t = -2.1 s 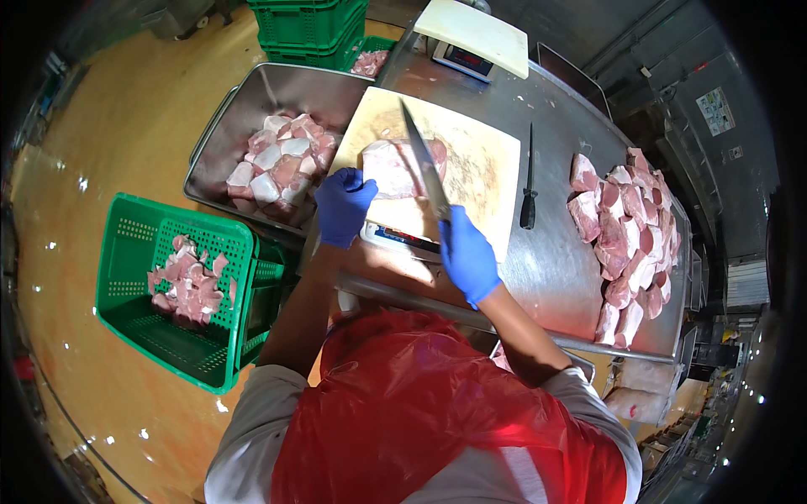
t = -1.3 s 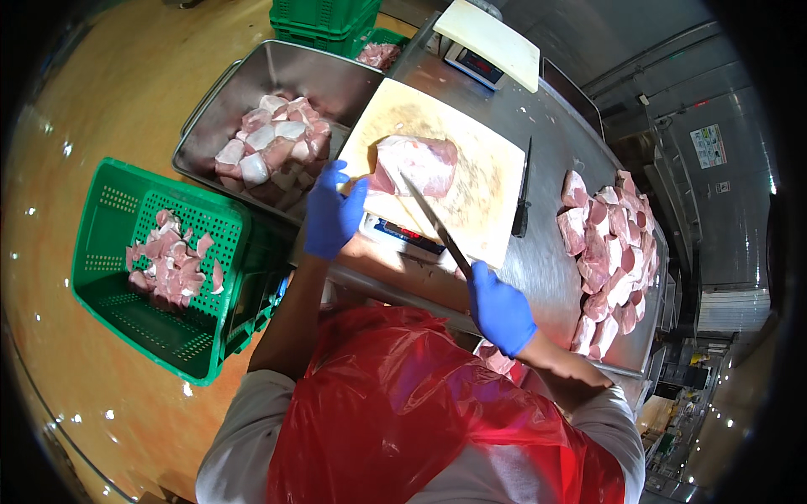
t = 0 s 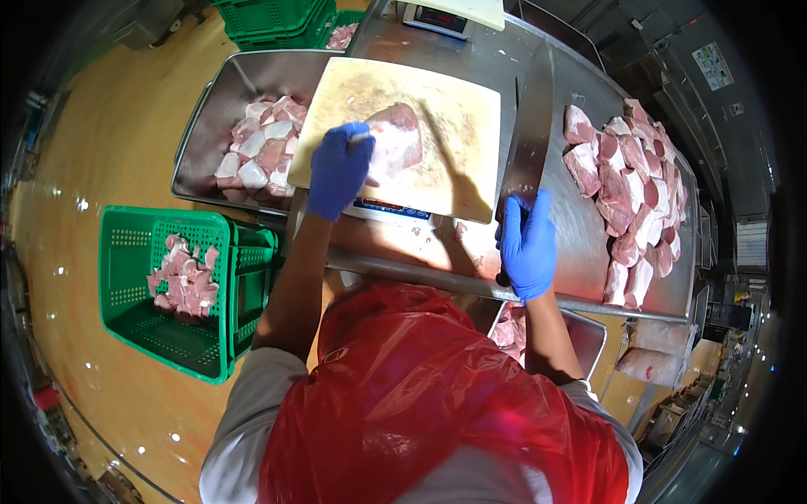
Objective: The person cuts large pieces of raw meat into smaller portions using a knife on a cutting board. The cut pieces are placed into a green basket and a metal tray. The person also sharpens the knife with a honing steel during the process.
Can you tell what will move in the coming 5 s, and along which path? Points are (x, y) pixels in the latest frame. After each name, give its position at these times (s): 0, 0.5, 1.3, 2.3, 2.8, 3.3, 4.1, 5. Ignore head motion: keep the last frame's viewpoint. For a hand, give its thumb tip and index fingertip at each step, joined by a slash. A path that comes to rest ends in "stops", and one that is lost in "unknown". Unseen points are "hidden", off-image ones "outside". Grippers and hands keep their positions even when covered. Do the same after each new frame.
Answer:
large butcher knife: (527, 157) (401, 144) (488, 158) (439, 162) (367, 155) (462, 214) (577, 74) (571, 392)
pork chunk with white fat cap: (392, 141) (370, 156) (381, 122) (367, 130) (373, 128) (373, 128) (373, 128) hidden
small pink meat trimming: hidden hidden hidden hidden (366, 185) (213, 205) hidden hidden
left hand: (368, 145)/(362, 134) (357, 169)/(338, 143) (359, 149)/(349, 137) (383, 177)/(372, 168) (379, 185)/(373, 184) (205, 213)/(204, 211) (273, 188)/(271, 173) (606, 199)/(618, 187)
right hand: (506, 207)/(513, 201) (421, 204)/(429, 196) (484, 207)/(489, 201) (483, 217)/(489, 208) (412, 187)/(411, 174) (505, 243)/(500, 227) (557, 119)/(547, 109) (557, 397)/(550, 399)

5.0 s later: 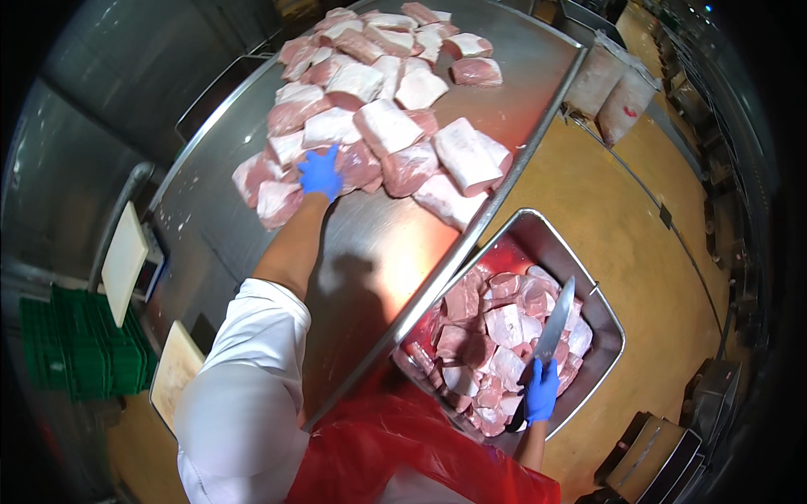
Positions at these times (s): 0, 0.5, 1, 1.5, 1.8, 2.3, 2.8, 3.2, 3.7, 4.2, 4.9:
large butcher knife: (552, 330) (509, 284) (263, 282) (224, 373) (184, 383) (224, 395) (202, 358) (359, 340) (461, 334) (348, 347) (293, 494)
black-handled honing steel: (211, 303) (211, 303) (211, 303) (211, 303) (211, 303) (211, 303) (211, 303) (222, 280) (236, 253) (254, 371) outside
large red pork chunk with fat strip: (345, 166) (279, 279) (170, 417) (182, 444) (190, 410) (189, 429) (187, 422) (194, 409) stops
left hand: (338, 172)/(331, 147) (260, 280)/(255, 262) (181, 410)/(172, 402) (197, 451)/(185, 448) (208, 413)/(179, 385) (213, 449)/(201, 445) (202, 447)/(194, 442) (261, 286)/(258, 283) (250, 250)/(252, 256) (228, 414)/(225, 415) outside
right hand: (537, 361)/(539, 362) (505, 317)/(506, 317) (293, 317)/(299, 308) (250, 397)/(258, 394) (215, 408)/(219, 403) (251, 421)/(255, 416) (224, 396)/(234, 392) (357, 394)/(359, 371) (449, 381)/(456, 375) (353, 381)/(355, 375) (312, 492)/(313, 483)

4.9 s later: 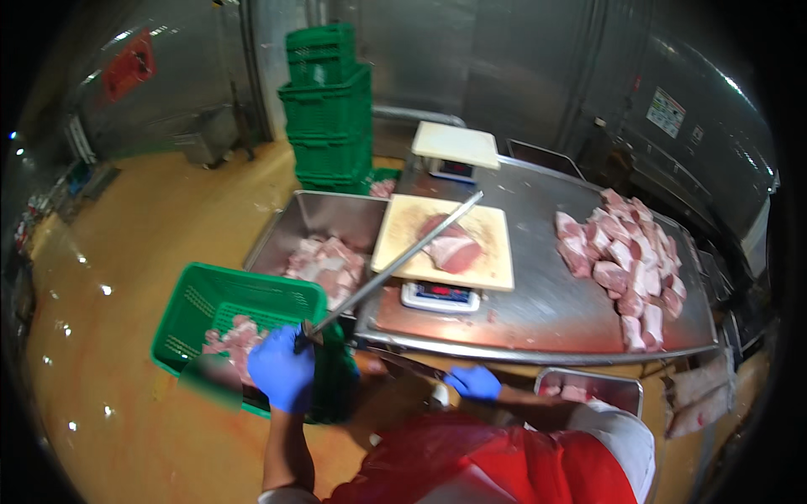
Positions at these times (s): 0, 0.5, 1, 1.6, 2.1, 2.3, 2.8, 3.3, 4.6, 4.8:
large butcher knife: (410, 365) (385, 381) (382, 339) (410, 387) (357, 279) (351, 390) (355, 413) (327, 269) (320, 280) (326, 435)
black-handled honing steel: (376, 280) (341, 292) (355, 295) (271, 366) (340, 373) (323, 370) (335, 350) (321, 370) (307, 376) (316, 358)
left hand: (307, 344)/(302, 347) (258, 354)/(249, 361) (289, 386)/(280, 383) (305, 444)/(302, 445) (407, 428)/(404, 442) (392, 428)/(394, 440) (403, 429)/(401, 441) (392, 435)/(388, 449) (378, 427)/(378, 437) (380, 427)/(380, 437)
right hand: (445, 377)/(450, 374) (416, 387)/(421, 378) (417, 341)/(424, 338) (439, 383)/(438, 382) (376, 329)/(365, 322) (372, 393)/(364, 383) (370, 382)/(352, 378) (367, 322)/(353, 306) (360, 317)/(342, 295) (351, 384)/(323, 383)

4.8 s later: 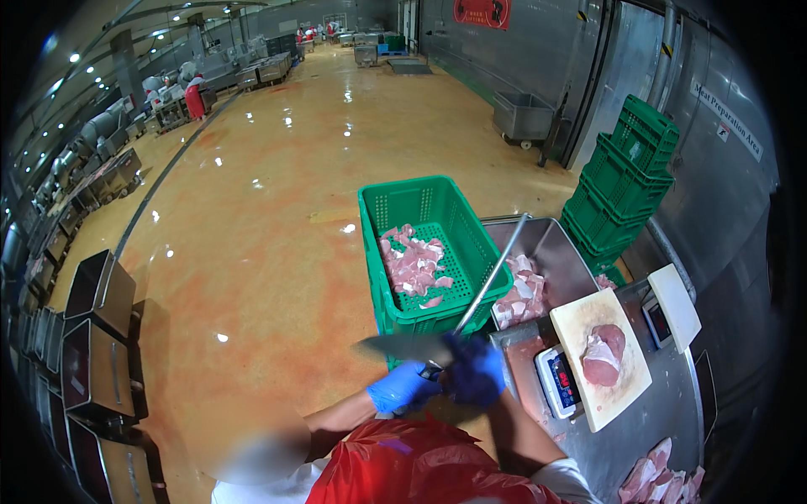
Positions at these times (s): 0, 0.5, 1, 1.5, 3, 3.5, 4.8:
large butcher knife: (410, 346) (469, 360) (515, 288) (510, 289) (547, 268) (574, 239) (452, 354)
black-handled honing steel: (472, 309) (435, 292) (461, 285) (469, 279) (446, 327) (414, 319) (419, 260)
left hand: (439, 386)/(429, 390) (371, 327)/(362, 329) (378, 316)/(366, 315) (382, 315)/(375, 309) (429, 399)/(419, 401) (361, 351)/(354, 354) (368, 313)/(361, 309)
right hand: (465, 346)/(457, 323) (488, 347)/(482, 351) (503, 314)/(497, 318) (511, 316)/(512, 323) (528, 313)/(534, 299) (548, 284)/(550, 276) (485, 375)/(483, 375)

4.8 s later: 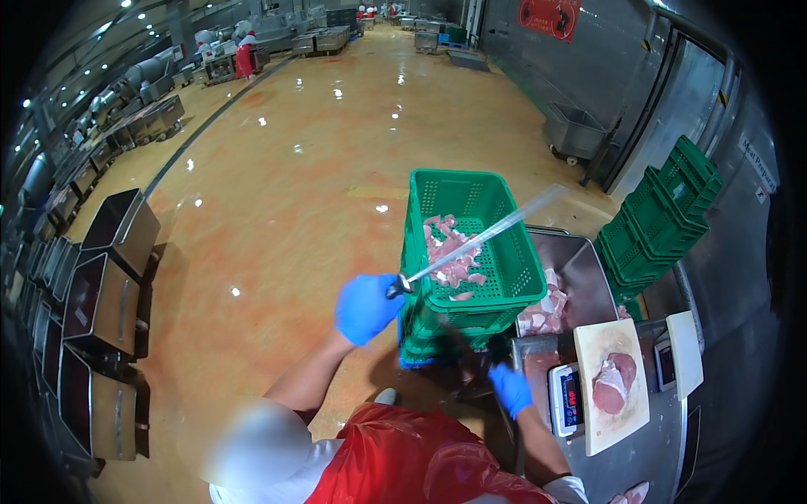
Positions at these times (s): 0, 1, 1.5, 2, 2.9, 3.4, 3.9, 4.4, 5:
large butcher knife: (467, 350) (537, 274) (570, 282) (531, 297) (558, 278) (681, 268) (683, 280) (495, 292) (539, 262)
black-handled honing steel: (460, 251) (471, 314) (475, 306) (477, 291) (508, 294) (511, 273) (525, 278) (493, 302) (472, 299)
left hand: (401, 295)/(395, 290) (437, 380)/(427, 382) (442, 373)/(431, 374) (443, 364)/(431, 367) (450, 355)/(441, 358) (426, 286)/(410, 287) (431, 285)/(414, 287) (455, 365)/(448, 367) (431, 364)/(427, 368)
right hand: (495, 376)/(493, 375) (523, 325)/(530, 306) (539, 315)/(547, 295) (514, 337)/(518, 325) (542, 315)/(541, 316) (603, 279)/(592, 284) (592, 289)/(581, 299) (497, 349)/(500, 324) (523, 302)/(537, 284)

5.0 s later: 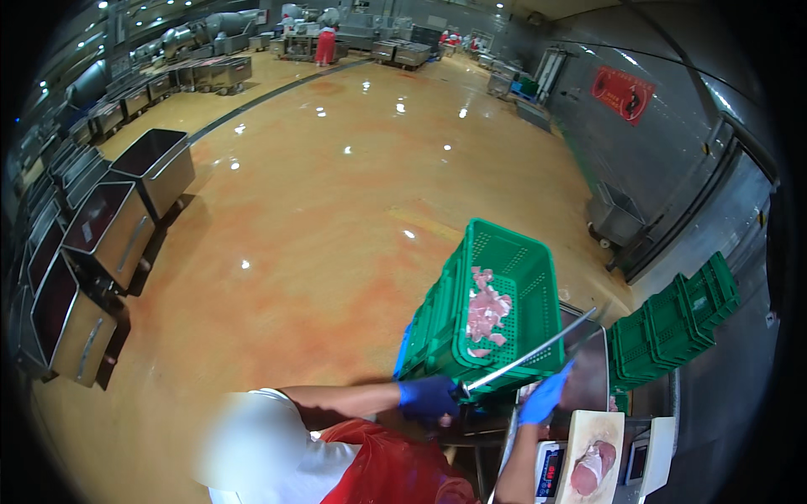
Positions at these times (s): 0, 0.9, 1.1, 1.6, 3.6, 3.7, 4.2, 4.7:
large butcher knife: (577, 349) (474, 473) outside outside outside outside (579, 483) outside
black-handled honing steel: (511, 367) (578, 363) (572, 493) outside outside stops
left hand: (453, 415)/(447, 417) (510, 354)/(508, 348) (504, 480)/(498, 475) outside (561, 465)/(567, 460) (558, 465)/(564, 460) (561, 465)/(570, 459) (551, 351)/(559, 339)
right hand: (550, 382)/(568, 368) (462, 500)/outside outside outside outside outside (574, 501)/(579, 493) outside

